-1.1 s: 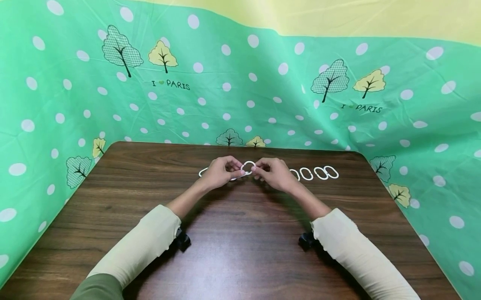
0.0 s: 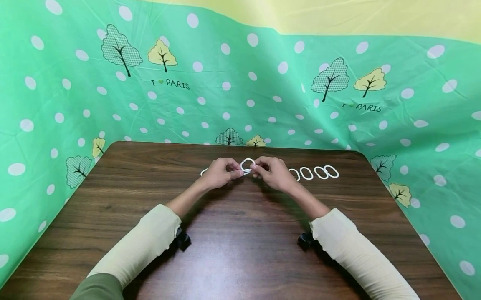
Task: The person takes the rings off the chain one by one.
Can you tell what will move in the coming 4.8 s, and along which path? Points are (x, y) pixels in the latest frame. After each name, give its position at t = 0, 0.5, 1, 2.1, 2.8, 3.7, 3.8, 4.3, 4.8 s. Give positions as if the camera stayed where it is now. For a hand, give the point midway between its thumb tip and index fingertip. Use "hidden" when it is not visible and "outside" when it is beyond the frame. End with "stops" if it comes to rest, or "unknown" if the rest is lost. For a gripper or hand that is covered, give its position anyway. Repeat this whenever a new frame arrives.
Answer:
white plastic oval ring: (248, 165) (247, 164) (247, 164) (271, 158) (298, 159) (309, 162) (309, 162) hidden hidden
right hand: (258, 169) (257, 168) (258, 168) (282, 156) (309, 158) (321, 158) (320, 158) (308, 158) (292, 160)

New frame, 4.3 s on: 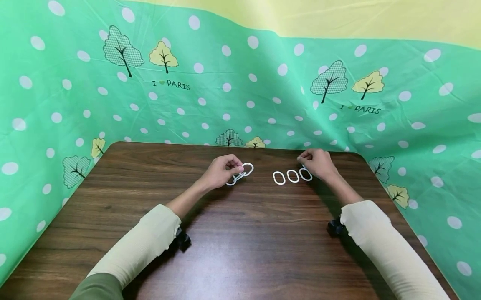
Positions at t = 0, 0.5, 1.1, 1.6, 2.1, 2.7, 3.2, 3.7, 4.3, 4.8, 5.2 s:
left hand: (250, 169) (250, 168) (249, 168) (249, 167) (249, 169) (248, 170) (247, 178) (244, 179) (248, 176) stops
right hand: (307, 159) (292, 161) (275, 168) (263, 171) (258, 171) (257, 171) stops

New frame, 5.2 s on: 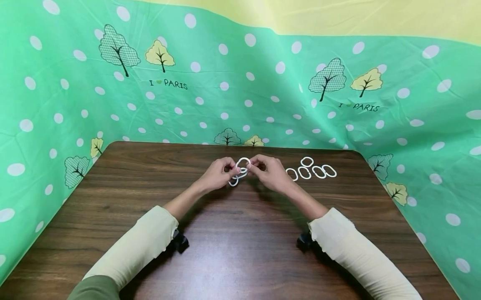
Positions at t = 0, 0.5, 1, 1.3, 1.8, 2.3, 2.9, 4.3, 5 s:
white plastic oval ring: (243, 164) (246, 162) (257, 163) (269, 162) (279, 158) (287, 159) (291, 163) hidden (291, 162)
right hand: (254, 167) (257, 165) (267, 160) (278, 157) (291, 155) (298, 157) (304, 160) (281, 162) (266, 169)

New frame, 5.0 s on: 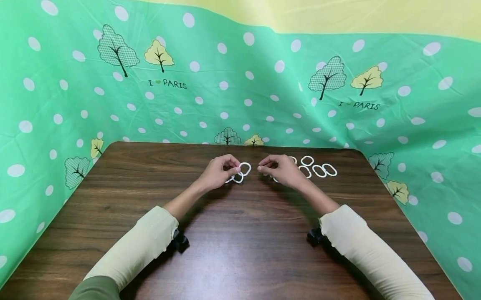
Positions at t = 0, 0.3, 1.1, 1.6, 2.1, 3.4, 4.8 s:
white plastic oval ring: (244, 169) (245, 169) (245, 170) (246, 170) (247, 170) (249, 169) (276, 161)
right hand: (266, 168) (260, 171) (256, 167) (257, 167) (258, 167) (260, 167) (289, 159)

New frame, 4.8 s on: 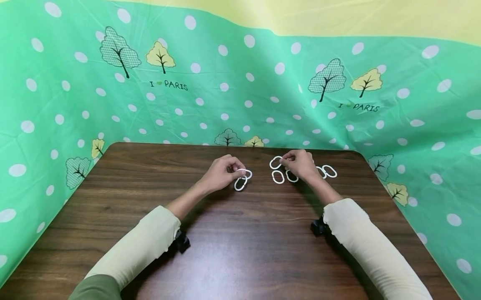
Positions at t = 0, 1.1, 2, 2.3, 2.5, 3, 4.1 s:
right hand: (289, 160) (274, 167) (258, 175) (259, 173) (259, 171) stops

